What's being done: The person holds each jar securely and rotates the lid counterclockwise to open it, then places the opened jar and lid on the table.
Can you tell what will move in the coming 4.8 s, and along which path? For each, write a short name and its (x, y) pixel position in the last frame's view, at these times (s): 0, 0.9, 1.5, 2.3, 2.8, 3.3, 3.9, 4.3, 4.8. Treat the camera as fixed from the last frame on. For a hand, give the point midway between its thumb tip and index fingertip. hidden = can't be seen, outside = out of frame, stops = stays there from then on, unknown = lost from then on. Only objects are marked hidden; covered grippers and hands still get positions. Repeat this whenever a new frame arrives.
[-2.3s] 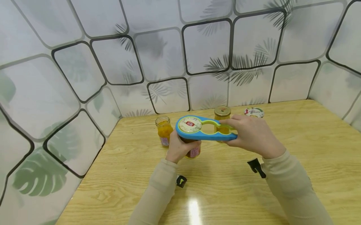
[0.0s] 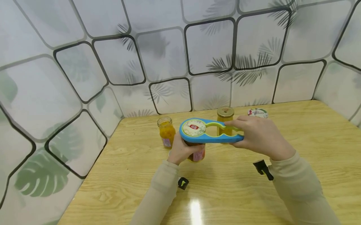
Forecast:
blue and green jar opener: (212, 132) (212, 132) (215, 129) (221, 119) (223, 116) (225, 114) (226, 112) (230, 110) (230, 109)
jar of dark red fruit: (196, 149) (196, 150) (197, 153) (201, 151) (201, 151) (201, 150) (200, 138) (199, 130) (198, 129)
cream jar lid with red logo: (193, 128) (193, 129) (195, 127) (205, 109) (209, 106) (214, 102) hidden hidden hidden
left hand: (201, 136) (202, 137) (204, 143) (207, 151) (207, 150) (206, 148) (202, 136) (200, 128) (200, 127)
right hand: (228, 134) (228, 135) (232, 133) (235, 129) (236, 127) (238, 125) (239, 124) (245, 126) (245, 125)

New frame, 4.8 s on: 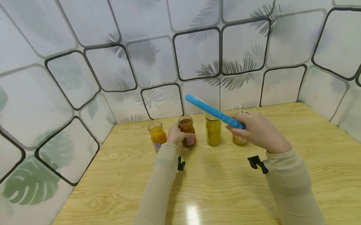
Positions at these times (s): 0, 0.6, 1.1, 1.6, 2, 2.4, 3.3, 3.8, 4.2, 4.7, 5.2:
blue and green jar opener: (214, 112) (212, 115) (210, 141) (207, 154) (207, 156) (206, 159) (205, 160) (202, 145) (216, 128) (240, 109) (249, 104)
cream jar lid with red logo: hidden hidden (192, 132) (190, 147) (190, 150) (200, 150) stops
left hand: (190, 130) (188, 130) (178, 146) (175, 147) (175, 146) (177, 147) (178, 148) (174, 145) (173, 146) (173, 146) (177, 145)
right hand: (228, 127) (225, 129) (219, 151) (214, 159) (214, 161) (213, 164) (211, 165) (214, 151) (228, 136) (249, 121) (258, 116)

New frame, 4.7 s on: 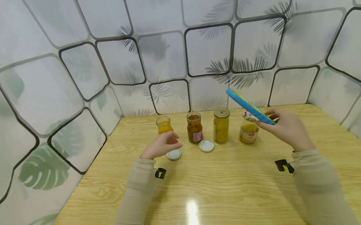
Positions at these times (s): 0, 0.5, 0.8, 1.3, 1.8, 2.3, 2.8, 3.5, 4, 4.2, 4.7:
blue and green jar opener: (250, 108) (261, 103) (277, 98) (298, 94) (305, 93) (303, 93) (297, 95) (265, 101) (218, 122) (206, 127) (201, 133)
tall jar of yellow fruit: (221, 128) (221, 128) (221, 128) (221, 128) (223, 128) (223, 128) (224, 137) (211, 152) (208, 153) stops
gold metal jar lid: (222, 112) (222, 112) (222, 112) (222, 112) (222, 112) (222, 112) (223, 123) (209, 137) (207, 138) (206, 139) (206, 136)
left hand: (181, 141) (185, 141) (194, 137) (215, 123) (222, 120) (222, 120) (224, 129) (211, 144) (208, 144) (209, 144) (211, 146)
right hand: (259, 120) (269, 116) (284, 112) (304, 110) (311, 111) (308, 110) (303, 110) (275, 115) (233, 133) (220, 138) (218, 140)

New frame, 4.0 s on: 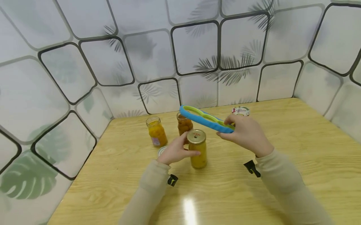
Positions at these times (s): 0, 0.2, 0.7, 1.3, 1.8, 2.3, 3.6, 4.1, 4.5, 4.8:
blue and green jar opener: (207, 120) (195, 126) (191, 132) (191, 133) (196, 135) (196, 135) (194, 136) (193, 137) (192, 140) (191, 145)
tall jar of yellow fruit: (198, 151) (197, 153) (198, 152) (197, 152) (198, 153) (198, 153) (197, 155) (196, 155) (196, 158) (195, 162)
gold metal jar lid: (196, 136) (196, 138) (196, 135) (196, 134) (196, 134) (197, 134) (195, 136) (194, 137) (193, 140) (192, 143)
left hand: (198, 142) (199, 142) (201, 144) (200, 142) (200, 143) (201, 143) (203, 144) (203, 145) (201, 148) (198, 151)
right hand: (221, 131) (210, 135) (207, 137) (208, 137) (210, 137) (211, 136) (210, 139) (210, 140) (208, 142) (207, 143)

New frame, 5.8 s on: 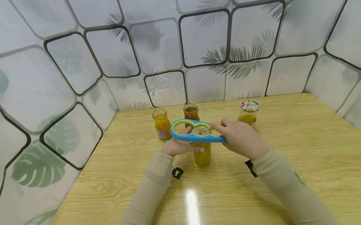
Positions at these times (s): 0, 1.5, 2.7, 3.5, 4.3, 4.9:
blue and green jar opener: (200, 131) (199, 138) (212, 111) (223, 121) (227, 126) (236, 115)
tall jar of yellow fruit: (202, 151) (201, 156) (202, 158) (202, 158) (201, 159) (212, 139)
gold metal jar lid: (201, 131) (200, 138) (210, 114) (221, 116) (225, 120) (234, 109)
left hand: (205, 137) (203, 146) (203, 152) (203, 152) (205, 152) (214, 134)
right hand: (216, 134) (215, 138) (222, 124) (223, 131) (228, 135) (236, 125)

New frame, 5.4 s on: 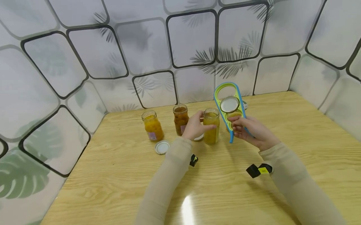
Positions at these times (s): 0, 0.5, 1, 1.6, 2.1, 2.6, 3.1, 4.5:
blue and green jar opener: (232, 110) (232, 110) (233, 110) (232, 110) (228, 112) (217, 131) (213, 136) (215, 143)
tall jar of yellow fruit: (211, 127) (210, 119) (209, 119) stops
gold metal jar lid: (230, 104) (230, 104) (231, 103) (230, 104) (226, 106) (215, 126) (210, 132) (216, 143)
left hand: (212, 120) (212, 111) (210, 112) (209, 114) (204, 116) (190, 147) stops
right hand: (230, 120) (231, 120) (232, 119) (230, 120) (228, 122) (223, 143) (220, 149) (225, 151)

